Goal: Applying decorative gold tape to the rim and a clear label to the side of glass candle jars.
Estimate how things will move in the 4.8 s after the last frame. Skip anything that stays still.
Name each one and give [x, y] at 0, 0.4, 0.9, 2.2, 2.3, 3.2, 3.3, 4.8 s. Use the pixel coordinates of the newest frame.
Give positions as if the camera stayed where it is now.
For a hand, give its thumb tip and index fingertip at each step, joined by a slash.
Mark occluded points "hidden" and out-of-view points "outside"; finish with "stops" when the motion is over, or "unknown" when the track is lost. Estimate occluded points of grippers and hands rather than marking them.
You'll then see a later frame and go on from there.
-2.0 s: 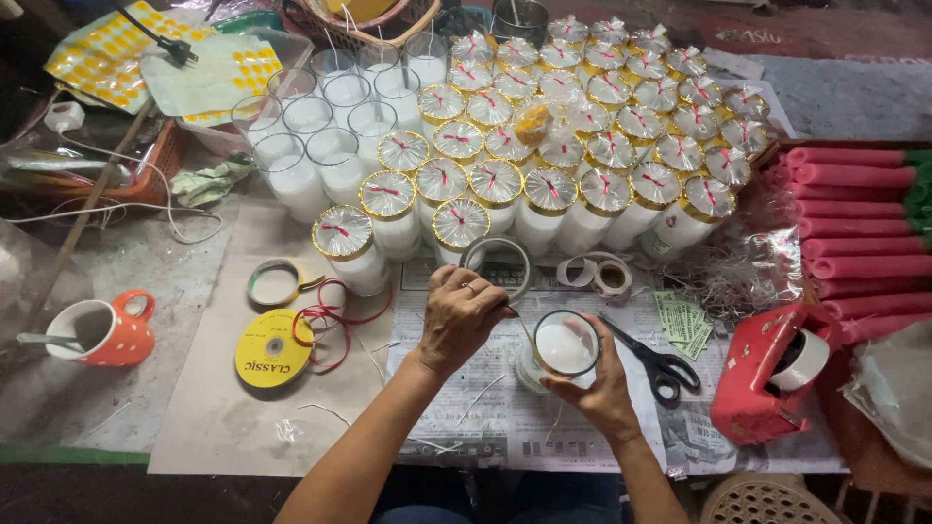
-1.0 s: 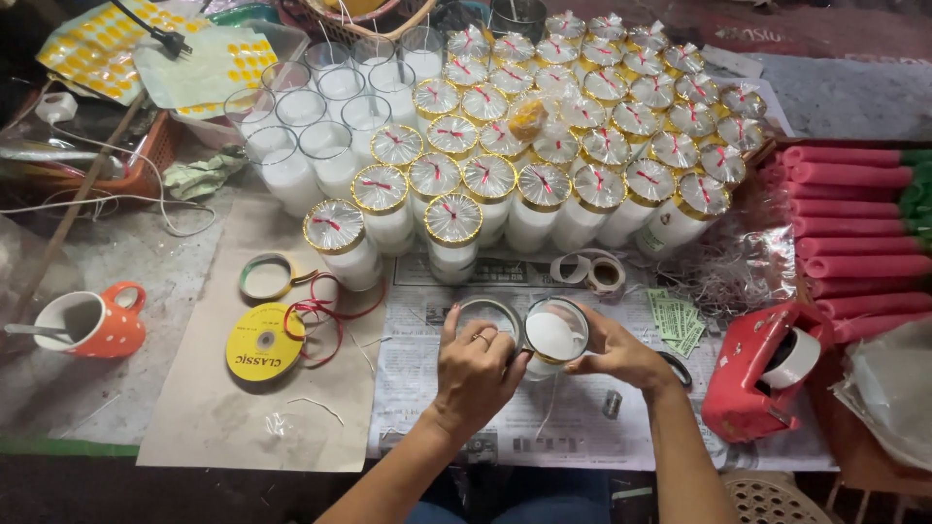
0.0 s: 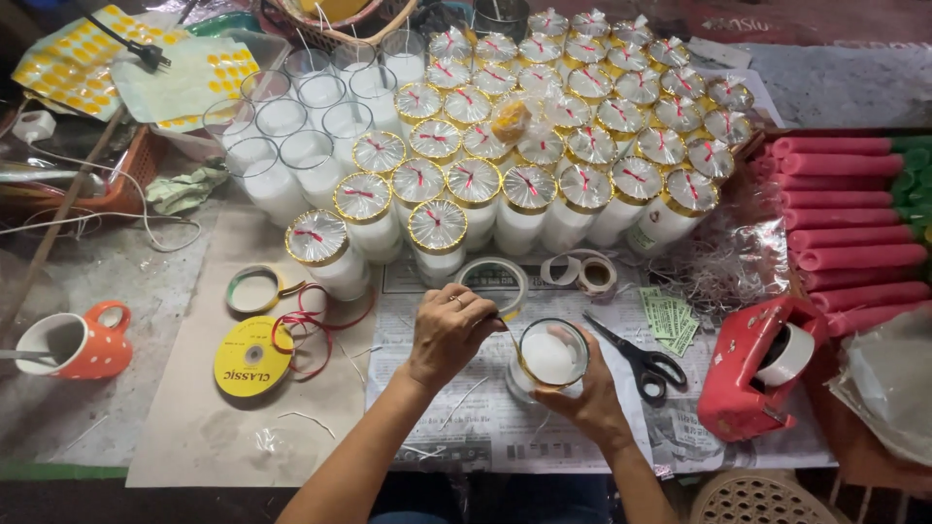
roll of gold tape: [491, 288] [492, 304] [482, 324] [492, 305] [495, 301] [456, 320] [438, 299] [492, 294]
black scissors: [641, 361] [641, 361] [641, 361] [641, 361] [641, 361] [641, 361] [641, 361] [650, 335]
left hand: [509, 322]/[491, 317] [514, 338]/[499, 334] [516, 349]/[499, 354] [509, 340]/[493, 330] [510, 340]/[494, 330] [486, 362]/[462, 355] [465, 337]/[447, 329] [500, 330]/[504, 325]
right hand: [531, 395]/[566, 326] [553, 395]/[548, 310] [518, 383]/[592, 333] [530, 408]/[574, 326] [523, 402]/[582, 337] [510, 373]/[571, 327] [515, 380]/[570, 325] [672, 374]/[657, 325]

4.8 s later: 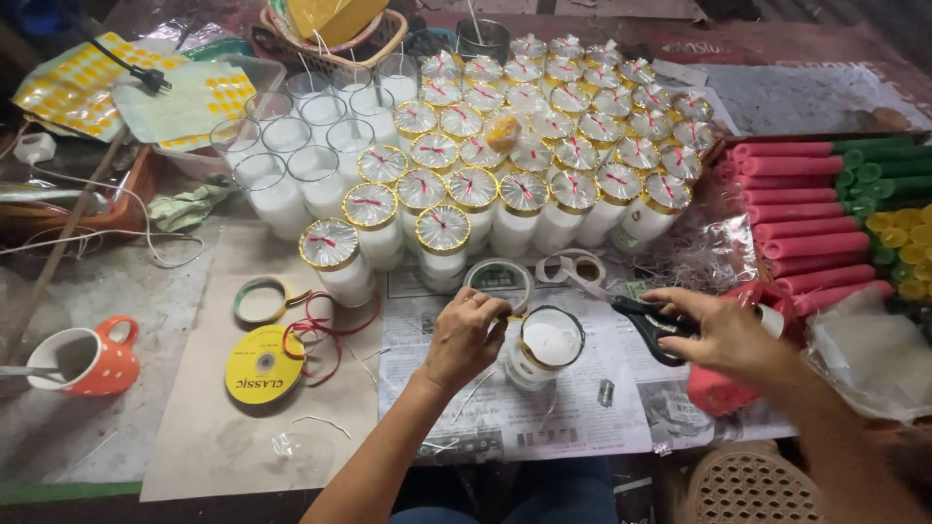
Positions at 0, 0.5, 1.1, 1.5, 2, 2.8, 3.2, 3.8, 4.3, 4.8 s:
white candle in glass jar: [545, 346] [545, 346] [545, 346] [545, 346] [528, 328] stops
roll of gold tape: [497, 287] [498, 287] [475, 293] [437, 333] stops
black scissors: [642, 314] [575, 313] [590, 294] [583, 333] [590, 336] stops
left hand: [504, 322]/[508, 316] [504, 320]/[507, 316] [481, 329]/[482, 328] [542, 391]/[517, 316] [559, 353]/[504, 307] [514, 372]/[455, 314] [515, 384]/[480, 339] [565, 386]/[549, 366] [542, 370]/[543, 370] [514, 349]/[510, 351]
right hand: [663, 351]/[647, 309] [590, 325]/[586, 304] [593, 301]/[598, 287] [591, 359]/[590, 338] [784, 394]/[779, 386] [752, 403]/[754, 406] [691, 405]/[696, 406] [590, 372]/[585, 398] [619, 380]/[558, 363] [558, 362]/[563, 361]

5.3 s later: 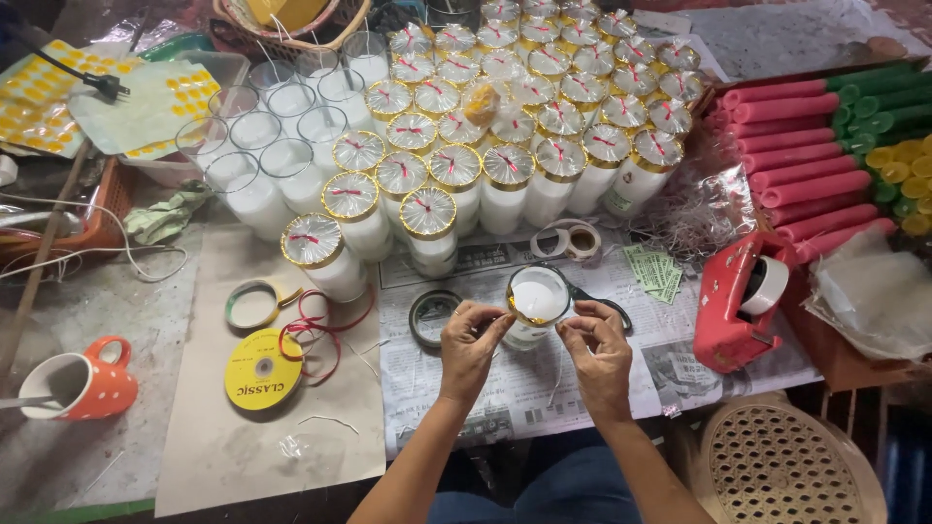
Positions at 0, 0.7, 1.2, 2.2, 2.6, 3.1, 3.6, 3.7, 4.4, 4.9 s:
white candle in glass jar: [534, 303] [534, 303] [534, 303] [521, 285] [531, 296] [531, 296] [523, 296] stops
left hand: [514, 314]/[510, 314] [510, 301]/[504, 302] [529, 327]/[529, 316] [554, 318]/[544, 318] [554, 328]/[531, 298] [491, 325]/[486, 306] [535, 331]/[500, 261] [546, 333]/[498, 263] [531, 332]/[519, 330] [517, 329]/[517, 330]
right hand: [560, 327]/[564, 326] [573, 312]/[577, 305] [558, 333]/[556, 321] [747, 314]/[754, 299] [761, 320]/[758, 327] [742, 372]/[739, 374] [646, 352]/[639, 354] [615, 343]/[601, 353] [543, 316]/[555, 333] [578, 346]/[560, 336]

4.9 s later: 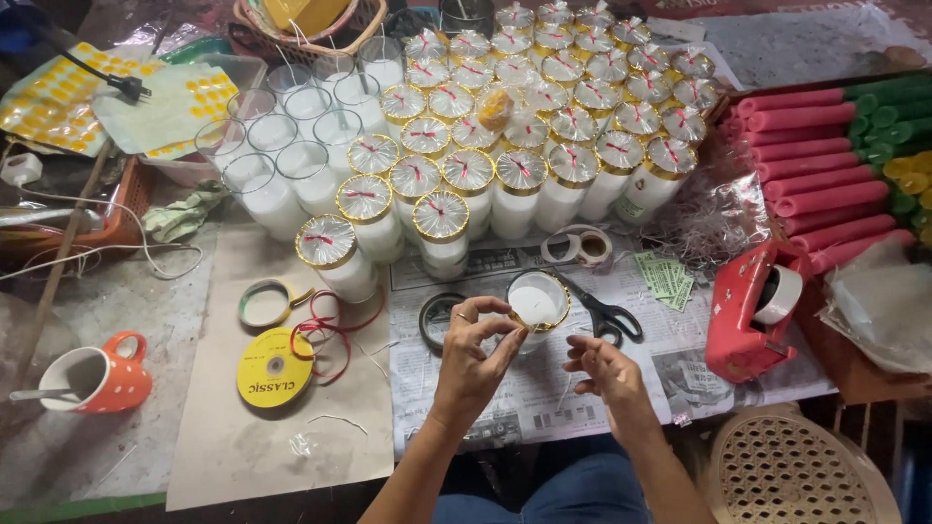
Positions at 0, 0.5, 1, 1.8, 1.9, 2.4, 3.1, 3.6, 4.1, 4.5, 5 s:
left hand: [526, 333]/[526, 334] [517, 344]/[517, 344] [514, 329]/[512, 326] [509, 313]/[504, 313] [506, 308]/[501, 309] [527, 325]/[533, 321] [555, 320]/[544, 317] [544, 326]/[525, 298] [495, 318]/[492, 299] [538, 332]/[510, 258] [502, 335]/[492, 299]
right hand: [587, 352]/[568, 341] [563, 350]/[559, 344] [562, 335]/[561, 334] [564, 325]/[576, 313] [568, 322]/[576, 313] [538, 331]/[535, 324] [769, 318]/[774, 306] [785, 322]/[784, 326] [745, 376]/[747, 378] [693, 371]/[687, 366] [581, 327]/[573, 345]

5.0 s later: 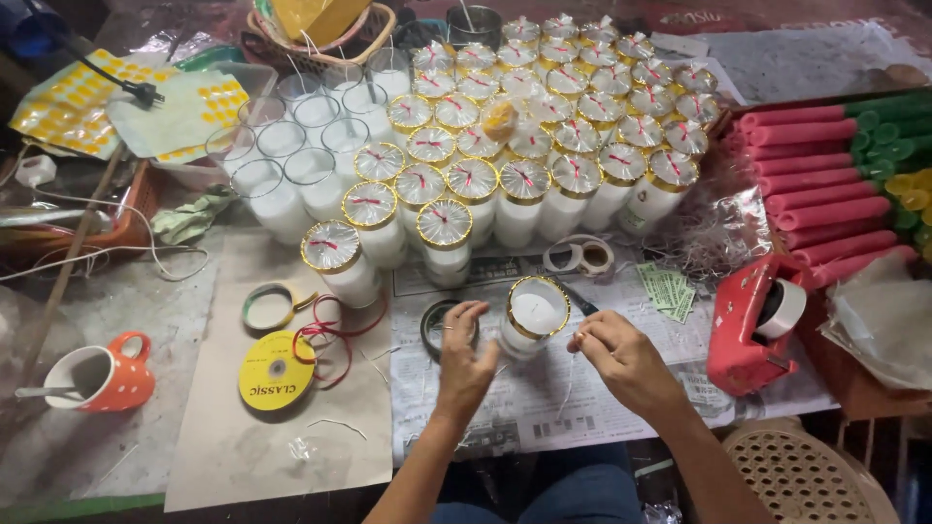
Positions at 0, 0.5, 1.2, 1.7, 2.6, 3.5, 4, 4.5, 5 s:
left hand: [501, 344]/[492, 308] [540, 351]/[536, 352] [516, 341]/[512, 340] [519, 329]/[513, 327] [524, 337]/[531, 336] [556, 330]/[544, 324] [519, 322]/[511, 302] [490, 335]/[488, 293] [546, 349]/[505, 277]
right hand: [579, 338]/[572, 355] [620, 334]/[595, 336] [565, 348]/[564, 348] [561, 339]/[561, 336] [545, 344]/[541, 334] [793, 343]/[798, 343] [802, 343]/[803, 356] [721, 382]/[721, 380] [619, 358]/[602, 367]

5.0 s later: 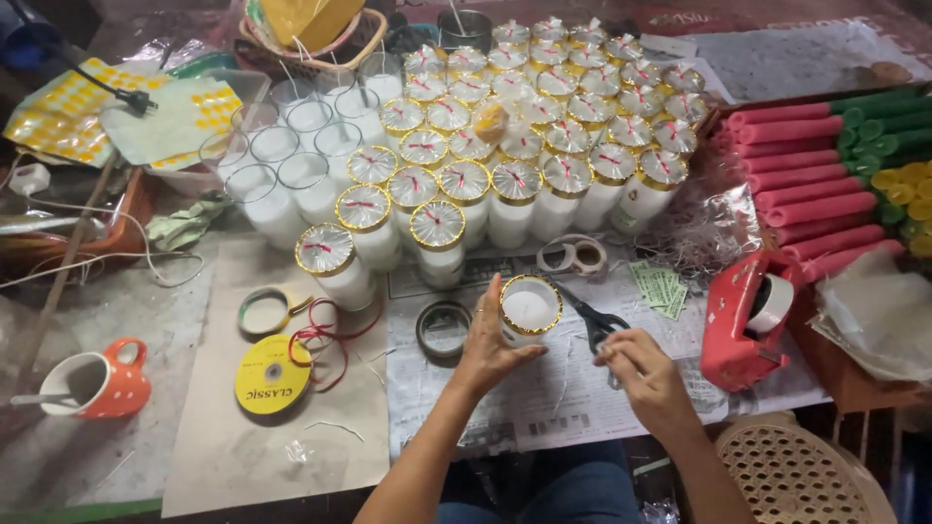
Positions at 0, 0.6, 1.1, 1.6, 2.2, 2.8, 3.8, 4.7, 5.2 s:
white candle in glass jar: [527, 311] [528, 312] [528, 312] [528, 312] [528, 312] [528, 312] [518, 319] [492, 331] [492, 331]
clear plastic sheet: hidden hidden hidden hidden hidden hidden hidden [861, 308] [886, 312]
left hand: [540, 348]/[498, 278] [534, 351]/[527, 355] [530, 352]/[525, 355] [513, 336]/[508, 337] [513, 325]/[503, 324] [534, 333]/[531, 335] [526, 363]/[475, 307] [479, 383]/[461, 348] [462, 383]/[452, 358]
right hand: [612, 356]/[595, 365] [585, 327]/[575, 333] [568, 352]/[563, 348] [555, 336]/[559, 335] [556, 325]/[563, 314] [540, 335]/[537, 328] [756, 290]/[741, 279] [885, 306]/[881, 311] outside

